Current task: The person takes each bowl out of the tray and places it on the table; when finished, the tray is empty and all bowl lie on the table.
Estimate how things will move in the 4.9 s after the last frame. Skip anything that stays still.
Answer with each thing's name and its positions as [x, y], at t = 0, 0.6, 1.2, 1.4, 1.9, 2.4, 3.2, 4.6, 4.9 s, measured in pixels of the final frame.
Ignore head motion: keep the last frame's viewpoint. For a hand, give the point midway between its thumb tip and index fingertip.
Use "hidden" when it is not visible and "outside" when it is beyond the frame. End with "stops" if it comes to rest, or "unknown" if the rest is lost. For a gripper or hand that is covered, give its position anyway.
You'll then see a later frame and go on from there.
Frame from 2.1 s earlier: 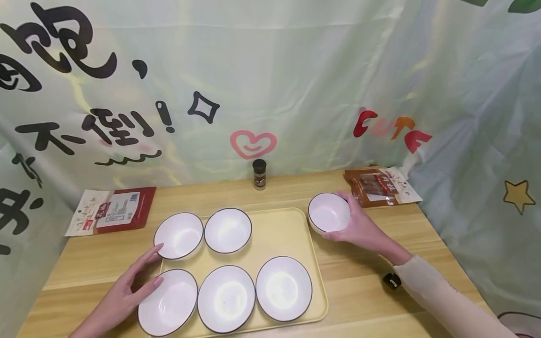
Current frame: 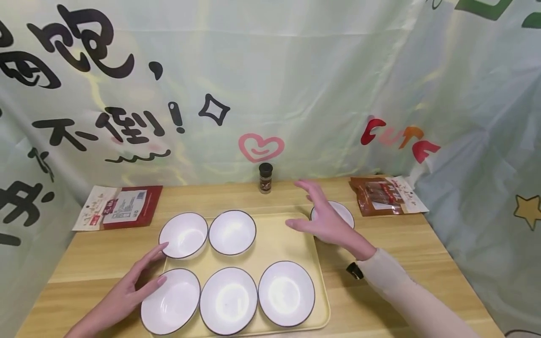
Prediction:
white bowl with dark rim: [287, 294] [287, 294] [286, 294] [286, 294] [290, 293] [307, 278] [386, 219] [378, 220] [377, 219]
right hand: [297, 202] [282, 244] [289, 294] [292, 298] [294, 296] [312, 279] [393, 218] [385, 220] [384, 219]

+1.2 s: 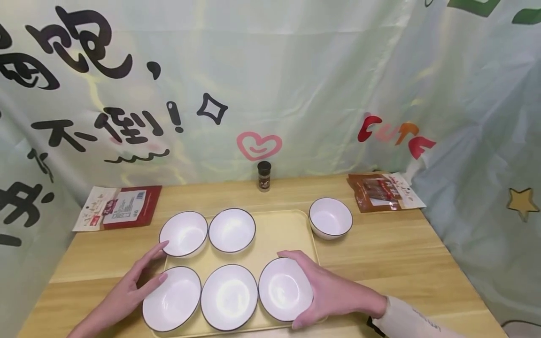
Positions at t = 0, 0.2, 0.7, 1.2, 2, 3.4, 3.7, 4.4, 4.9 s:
white bowl with dark rim: [286, 289] [286, 290] [289, 288] [306, 274] [383, 214] [376, 215] stops
right hand: [289, 289] [291, 293] [294, 291] [311, 274] [390, 213] [383, 216] [382, 215] [386, 206] [385, 196]

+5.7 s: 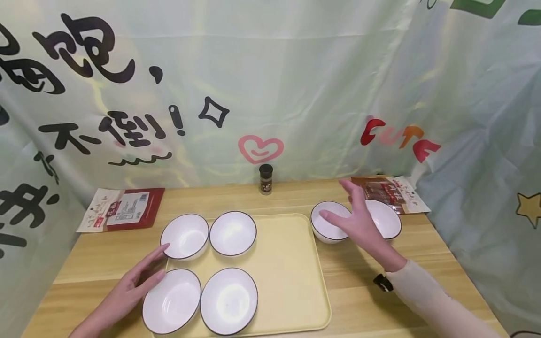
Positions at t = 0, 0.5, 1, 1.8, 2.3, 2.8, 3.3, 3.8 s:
white bowl with dark rim: [232, 234] [232, 234] [232, 234] [232, 233] [232, 233] [235, 231] [248, 223] [269, 213]
right hand: [338, 195] [294, 206] [262, 222] [237, 235] [238, 234] [242, 232] [255, 222] [275, 213]

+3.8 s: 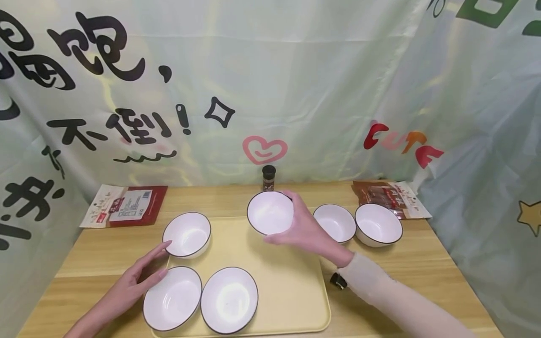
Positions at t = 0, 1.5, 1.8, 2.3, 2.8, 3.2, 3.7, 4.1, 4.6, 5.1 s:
white bowl with dark rim: [270, 214] [346, 192] [364, 191] [395, 189] [415, 198] [427, 210] [433, 224] [431, 228] [427, 229] [426, 230]
right hand: [277, 214] [355, 190] [373, 189] [404, 188] [425, 199] [441, 210] [446, 225] [444, 230] [438, 232] [438, 232]

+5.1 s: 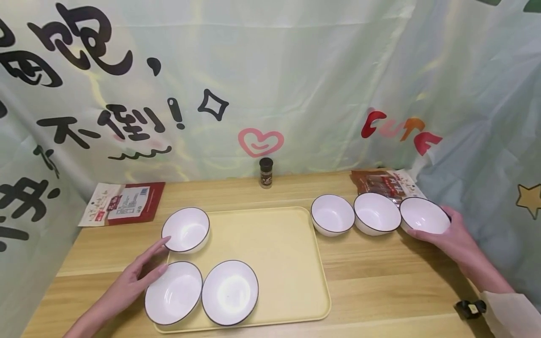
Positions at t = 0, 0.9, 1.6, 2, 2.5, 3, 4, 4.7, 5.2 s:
right hand: [437, 218] [441, 212] [426, 197] [401, 194] [355, 196] [322, 209] [265, 253] [239, 288] [236, 293]

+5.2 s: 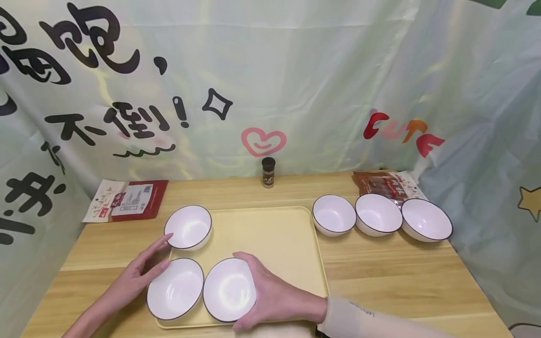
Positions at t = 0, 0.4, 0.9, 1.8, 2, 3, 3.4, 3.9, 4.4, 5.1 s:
white bowl with dark rim: [230, 290] [229, 292] [238, 286] [267, 266] [280, 264] [333, 260] [346, 259] stops
right hand: [237, 291] [236, 294] [244, 289] [274, 267] [286, 265] [339, 261] [353, 261] [356, 260] [355, 260] [362, 233]

